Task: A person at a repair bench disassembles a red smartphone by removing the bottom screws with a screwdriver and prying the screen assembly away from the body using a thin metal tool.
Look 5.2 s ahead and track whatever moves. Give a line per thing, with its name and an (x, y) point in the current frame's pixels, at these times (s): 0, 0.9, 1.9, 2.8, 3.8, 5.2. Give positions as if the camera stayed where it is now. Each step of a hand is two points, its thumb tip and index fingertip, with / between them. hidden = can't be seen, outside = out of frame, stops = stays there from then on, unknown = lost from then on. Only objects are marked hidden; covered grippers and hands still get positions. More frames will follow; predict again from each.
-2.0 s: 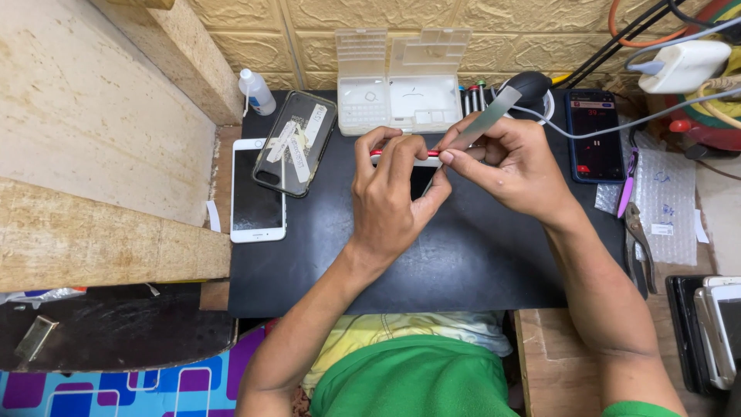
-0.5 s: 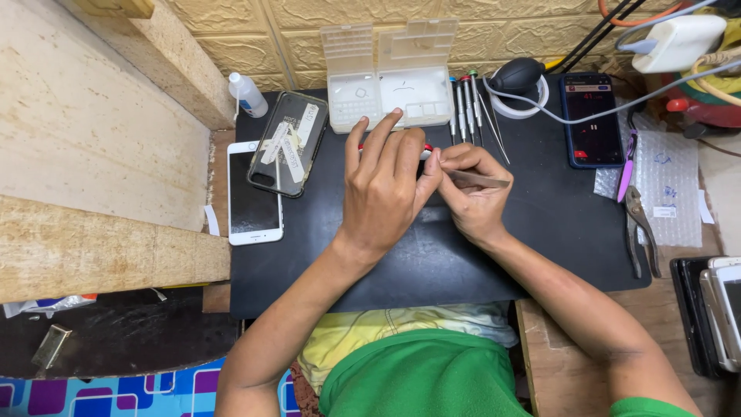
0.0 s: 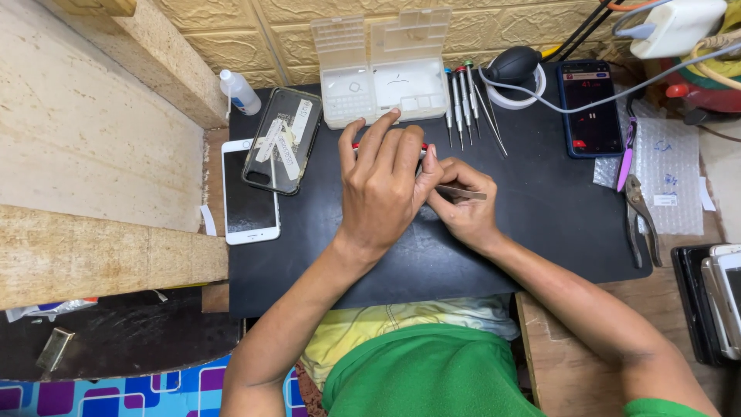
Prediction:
red smartphone with white front: (421, 155) (421, 152) (420, 160) (413, 173) (423, 164) (418, 173)
thin flat metal pry tool: (460, 192) (448, 197) (478, 170) (474, 170) (472, 183) (472, 177)
left hand: (429, 146)/(419, 138) (427, 141)/(421, 139) (413, 165)/(428, 142) (425, 164)/(430, 141) (434, 151)/(431, 141) (434, 164)/(431, 157)
right hand: (416, 185)/(431, 189) (415, 193)/(424, 194) (433, 160)/(444, 153) (429, 159)/(438, 156) (426, 170)/(440, 170) (434, 168)/(440, 163)

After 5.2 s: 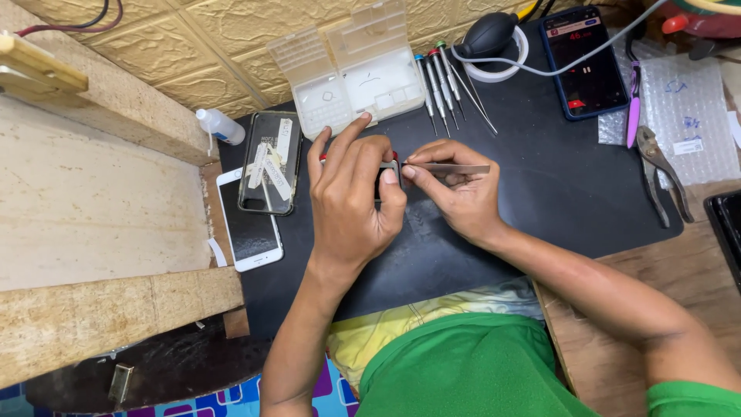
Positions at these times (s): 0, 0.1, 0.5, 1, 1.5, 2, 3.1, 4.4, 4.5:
thin flat metal pry tool: (449, 168) (450, 169) (448, 170) (447, 171) (446, 182) (448, 182) (435, 199) stops
left hand: (391, 169)/(392, 160) (387, 173)/(393, 160) (381, 177)/(393, 160) (379, 175)/(391, 160) (393, 178)/(391, 172) (397, 162)/(391, 167) (400, 159)/(391, 175) stops
right hand: (409, 166)/(414, 159) (407, 169)/(414, 161) (405, 169)/(413, 161) (402, 172)/(412, 162) (399, 180)/(409, 177) (402, 177)/(415, 177) (409, 198)/(416, 200) stops

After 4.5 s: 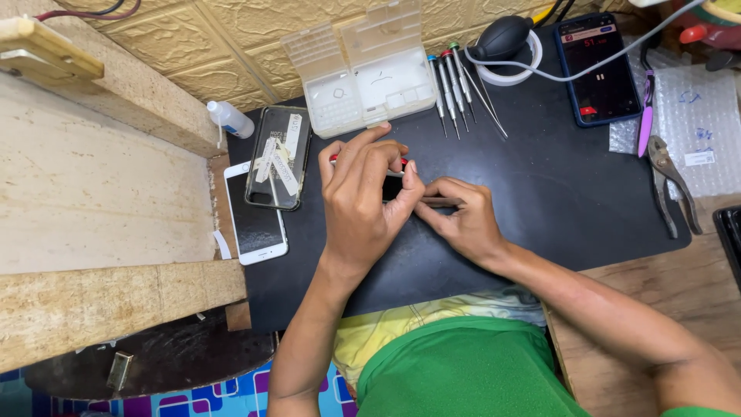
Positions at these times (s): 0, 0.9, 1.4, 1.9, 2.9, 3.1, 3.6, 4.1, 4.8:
red smartphone with white front: (389, 183) (344, 183) (340, 184) (352, 193) (346, 172) (351, 167) (352, 169) stops
thin flat metal pry tool: (440, 200) (397, 126) (371, 123) (346, 125) (365, 106) (380, 105) (430, 133) (442, 152) (436, 160)
left hand: (408, 161)/(401, 176) (393, 160)/(311, 170) (403, 165)/(311, 161) (391, 185)/(312, 151) (384, 167)/(306, 156) (390, 166)/(313, 152) (392, 165)/(316, 154) (394, 167)/(319, 155) (392, 171)/(316, 157)
right hand: (411, 200)/(420, 201) (360, 152)/(358, 145) (334, 152)/(334, 147) (329, 153)/(326, 156) (357, 149)/(351, 135) (370, 146)/(366, 138) (384, 149)/(383, 138) (393, 161)/(399, 154) (389, 169)/(396, 163)

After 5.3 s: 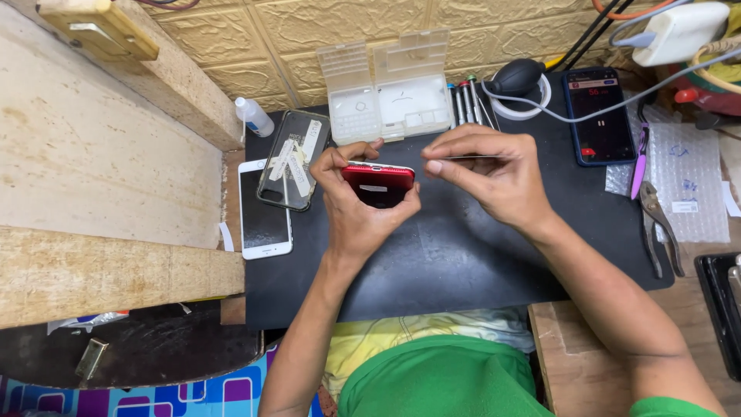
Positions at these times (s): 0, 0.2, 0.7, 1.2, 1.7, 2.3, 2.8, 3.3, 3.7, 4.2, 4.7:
red smartphone with white front: (379, 184) (380, 184) (380, 185) (378, 184) (379, 188) (399, 192) (402, 192) stops
thin flat metal pry tool: (465, 158) (466, 147) (460, 150) (450, 169) (454, 173) (453, 172) (456, 186) (463, 184) (461, 183) (447, 208) (440, 213)
left hand: (417, 185)/(352, 165) (419, 185)/(352, 167) (419, 183)/(352, 167) (418, 185)/(353, 166) (415, 191)/(357, 169) (446, 198)/(401, 178) (447, 204)/(409, 182) (426, 190)/(405, 188) (420, 184)/(407, 182) (423, 187)/(406, 188) (421, 190)/(404, 190)
right hand: (428, 167)/(430, 155) (421, 170)/(421, 159) (420, 176)/(420, 165) (418, 169)/(417, 170) (419, 171)/(418, 176) (420, 182)/(417, 171) (427, 187)/(420, 176) (427, 192)/(421, 179) (425, 193)/(420, 181) (418, 211)/(420, 204) (418, 215)/(416, 207)

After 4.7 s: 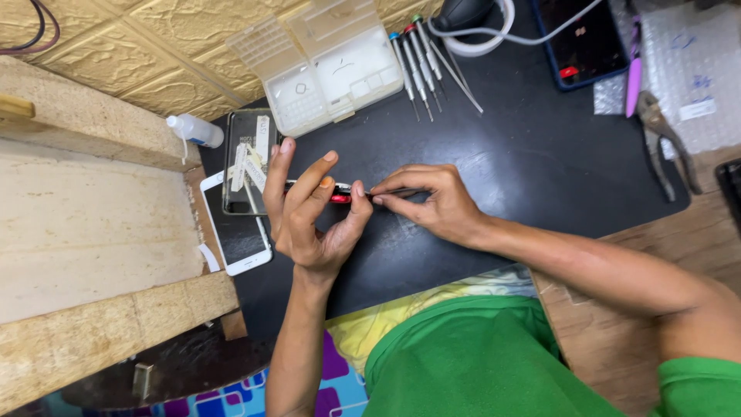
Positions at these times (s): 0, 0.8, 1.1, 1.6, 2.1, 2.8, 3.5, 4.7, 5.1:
red smartphone with white front: (337, 193) (301, 218) (301, 222) (379, 232) (381, 208) (364, 192) (363, 194) (361, 196) (364, 188)
thin flat metal pry tool: (401, 192) (432, 69) (429, 79) (403, 97) stops
left hand: (356, 182)/(332, 190) (335, 191)/(308, 204) (284, 191)/(247, 178) (360, 148)/(392, 138) (288, 175)/(340, 158) (348, 235)/(324, 173) (345, 234)/(323, 176) (315, 179)/(324, 165) (312, 165)/(324, 157)
right hand: (377, 200)/(372, 192) (438, 100)/(439, 65) (434, 86)/(442, 64) (384, 239)/(329, 210) (401, 234)/(375, 177) (384, 219)/(363, 164) (383, 217)/(364, 165) (358, 167)/(357, 140) (384, 138)/(375, 111)

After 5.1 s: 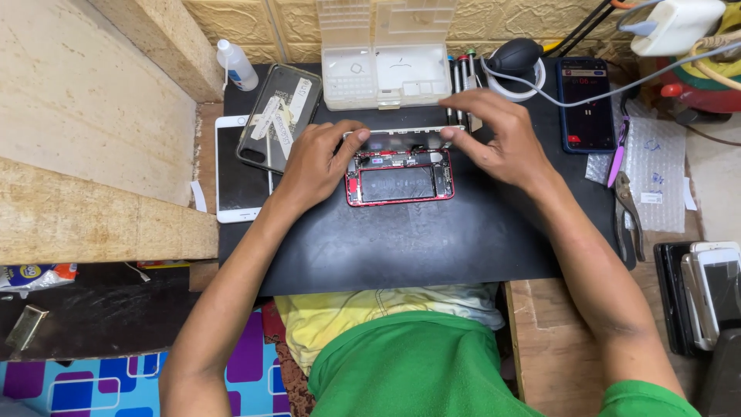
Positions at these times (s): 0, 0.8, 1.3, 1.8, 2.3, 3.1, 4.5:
right hand: (440, 131)/(442, 105) (409, 165)/(409, 163) (409, 165)/(413, 162) (466, 156)/(467, 154) (474, 155)/(465, 151) (481, 157)/(473, 151) (483, 155)/(478, 150)

